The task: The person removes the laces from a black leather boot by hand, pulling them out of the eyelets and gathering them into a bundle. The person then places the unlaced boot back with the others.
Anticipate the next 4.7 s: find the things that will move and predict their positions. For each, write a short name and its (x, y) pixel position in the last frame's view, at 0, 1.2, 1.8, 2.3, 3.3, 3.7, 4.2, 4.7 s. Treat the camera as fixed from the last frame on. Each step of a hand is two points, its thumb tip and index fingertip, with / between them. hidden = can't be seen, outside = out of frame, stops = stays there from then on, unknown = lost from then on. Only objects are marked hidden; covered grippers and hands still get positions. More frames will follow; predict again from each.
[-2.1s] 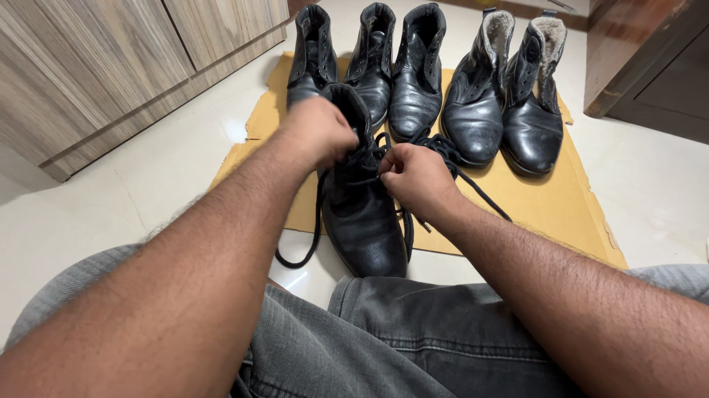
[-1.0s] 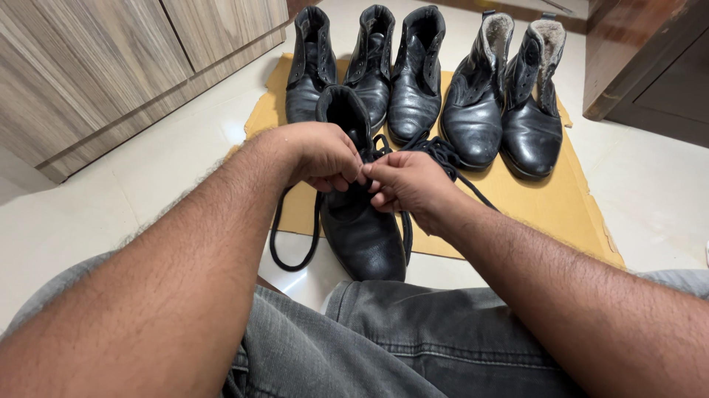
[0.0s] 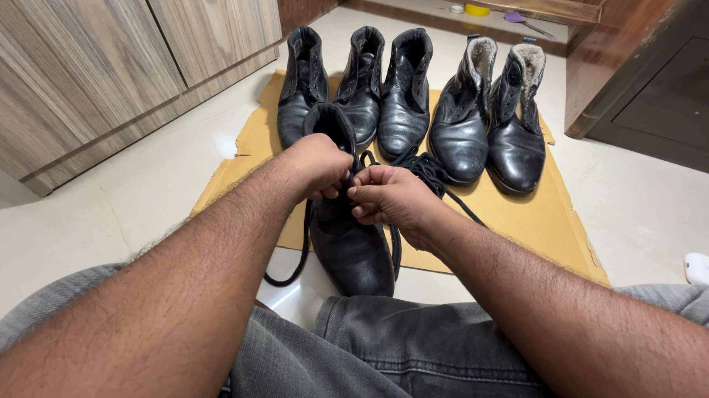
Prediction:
black shoelace: (348, 188) (351, 196) (340, 201) (340, 201) (351, 201) (343, 204) (346, 210) (356, 207)
left hand: (347, 168)/(346, 179) (345, 201)/(337, 204) (338, 178)/(336, 193) (337, 188)/(328, 195) (359, 148)/(337, 191) (347, 182)/(344, 194) (353, 197)/(351, 205) (351, 180)/(341, 189)
right hand: (350, 190)/(353, 189) (355, 184)/(355, 192) (344, 194)/(347, 199) (350, 194)/(348, 200) (354, 187)/(355, 194) (344, 193)/(345, 202) (360, 176)/(351, 196) (354, 188)/(356, 196)

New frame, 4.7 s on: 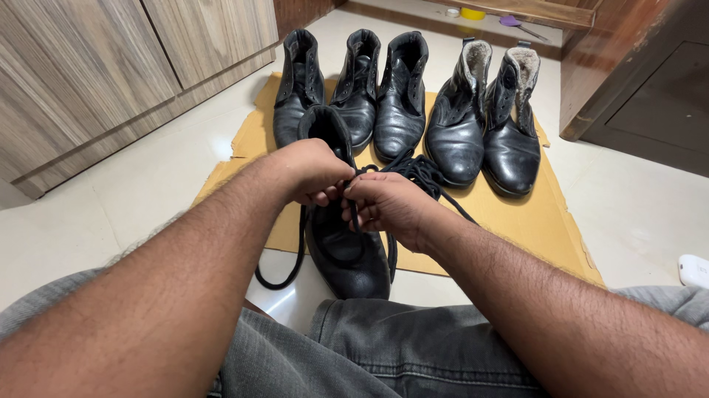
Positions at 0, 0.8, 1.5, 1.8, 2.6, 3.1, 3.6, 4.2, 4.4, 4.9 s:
black shoelace: (352, 210) (350, 225) (355, 219) (344, 217) (355, 208) (349, 215) stops
left hand: (347, 183)/(338, 191) (357, 210)/(351, 219) (346, 191)/(338, 197) (341, 192)/(331, 198) (340, 188)/(339, 199) (344, 183)/(337, 197) (352, 204)/(345, 209) (347, 186)/(335, 196) (344, 192)/(332, 198) (343, 194)/(333, 201)
right hand: (350, 190)/(352, 199) (354, 186)/(350, 199) (348, 198)/(340, 208) (347, 203)/(340, 212) (352, 188)/(348, 204) (340, 194)/(335, 210) (356, 174)/(346, 203) (343, 195)/(338, 207) (342, 199)/(340, 212) (343, 200)/(338, 213)

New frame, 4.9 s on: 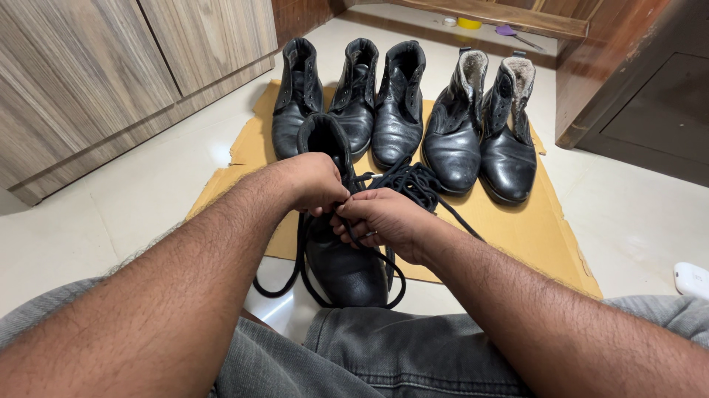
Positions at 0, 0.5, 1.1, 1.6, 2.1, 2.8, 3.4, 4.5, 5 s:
black shoelace: (347, 226) (346, 234) (352, 221) (351, 220) (351, 221) (341, 204) (299, 219) (332, 206) (338, 197)
left hand: (342, 202)/(331, 209) (347, 220)/(342, 222) (341, 197)/(335, 208) (351, 191)/(336, 208) (349, 199)/(342, 208) (364, 178)/(344, 202) (258, 117)/(262, 122) (339, 191)/(327, 201) (322, 189)/(306, 182)
right hand: (341, 208)/(336, 221) (358, 191)/(349, 208) (351, 196)/(347, 211) (347, 197)/(339, 209) (348, 200)/(338, 206) (342, 194)/(336, 199) (354, 218)/(347, 186) (338, 207)/(344, 201) (347, 207)/(342, 198)

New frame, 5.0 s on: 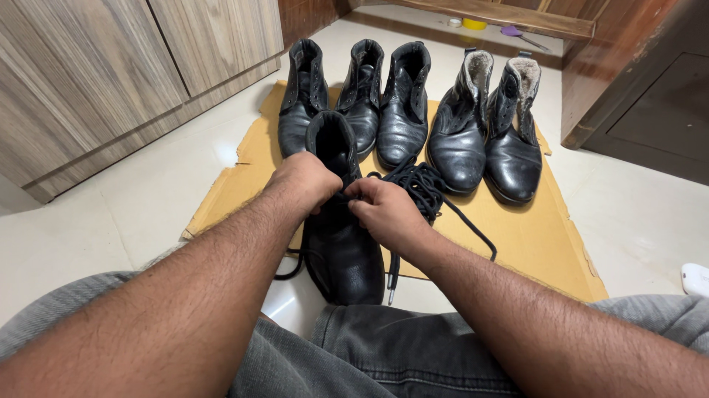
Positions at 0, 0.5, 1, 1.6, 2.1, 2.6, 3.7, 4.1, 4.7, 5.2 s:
black shoelace: (343, 197) (357, 202) (363, 199) (366, 183) (361, 195) (362, 192) (358, 182) (360, 194) (360, 195) (369, 191)
left hand: (327, 189)/(311, 182) (346, 194)/(347, 189) (353, 197)/(353, 193) (382, 159)/(381, 147) (342, 191)/(354, 190) (347, 194)/(352, 190) (359, 179)/(365, 165) (336, 182)/(352, 184) (342, 194)/(353, 189) (383, 183)/(387, 180)
right hand: (352, 206)/(347, 198) (369, 193)/(362, 201) (373, 188)/(373, 186) (348, 187)/(342, 200) (365, 169)/(364, 200) (375, 172)/(367, 181) (358, 183)/(350, 189) (389, 169)/(393, 188) (397, 162)/(389, 184) (348, 189)/(347, 189)

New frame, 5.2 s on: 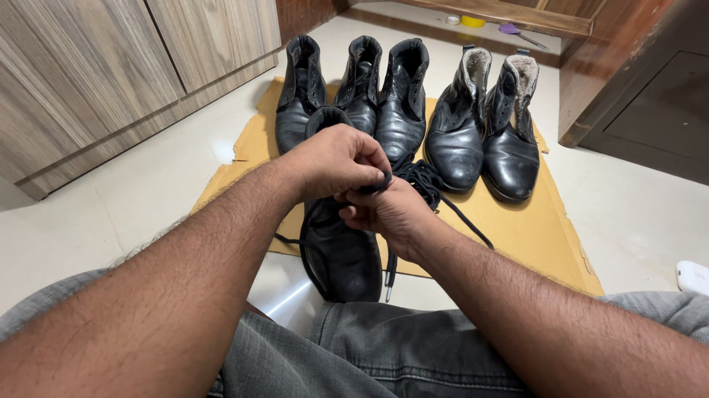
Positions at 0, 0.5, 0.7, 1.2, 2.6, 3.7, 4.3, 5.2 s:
black shoelace: (366, 188) (354, 182) (355, 182) (351, 204) (373, 194) (368, 192) (367, 188) (361, 193)
bundle of black laces: (421, 180) (421, 180) (421, 180) (386, 194) (392, 187) (392, 188) (393, 191) (391, 179)
left hand: (380, 180)/(384, 177) (349, 171)/(350, 157) (341, 175)/(349, 169) (328, 199)/(338, 192) (370, 213)/(375, 196) (345, 194)/(333, 183) (352, 197)/(343, 195) (340, 194)/(341, 193)
right hand: (345, 186)/(344, 187) (375, 169)/(368, 189) (375, 170)/(370, 190) (397, 164)/(399, 183) (393, 140)/(384, 160) (386, 161)/(386, 162) (409, 155)/(404, 158) (366, 177)/(408, 139)

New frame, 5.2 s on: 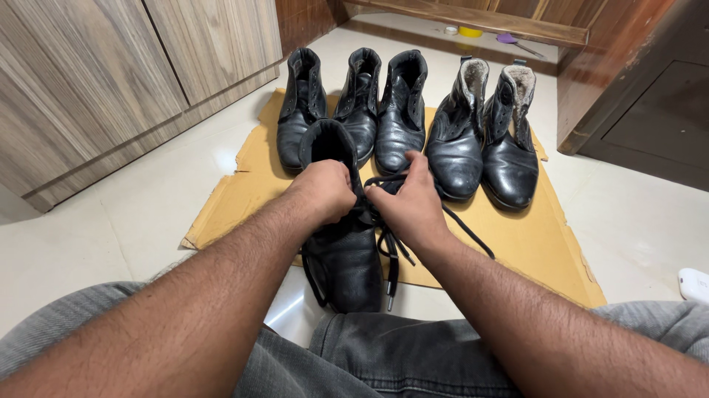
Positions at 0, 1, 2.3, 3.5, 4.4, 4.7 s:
black shoelace: (363, 201) (353, 205) (356, 210) (354, 225) (348, 235) (348, 233)
bundle of black laces: (393, 188) (418, 190) stops
left hand: (343, 202)/(344, 201) (348, 191)/(350, 193) (344, 196)/(344, 206) (351, 201)/(345, 204) (353, 218)/(349, 220) (345, 202)/(343, 211)
right hand: (369, 186)/(410, 148) (357, 201)/(356, 210) (357, 200)/(356, 207) (358, 197)/(356, 211) (361, 188)/(344, 217) (359, 201)/(355, 219)

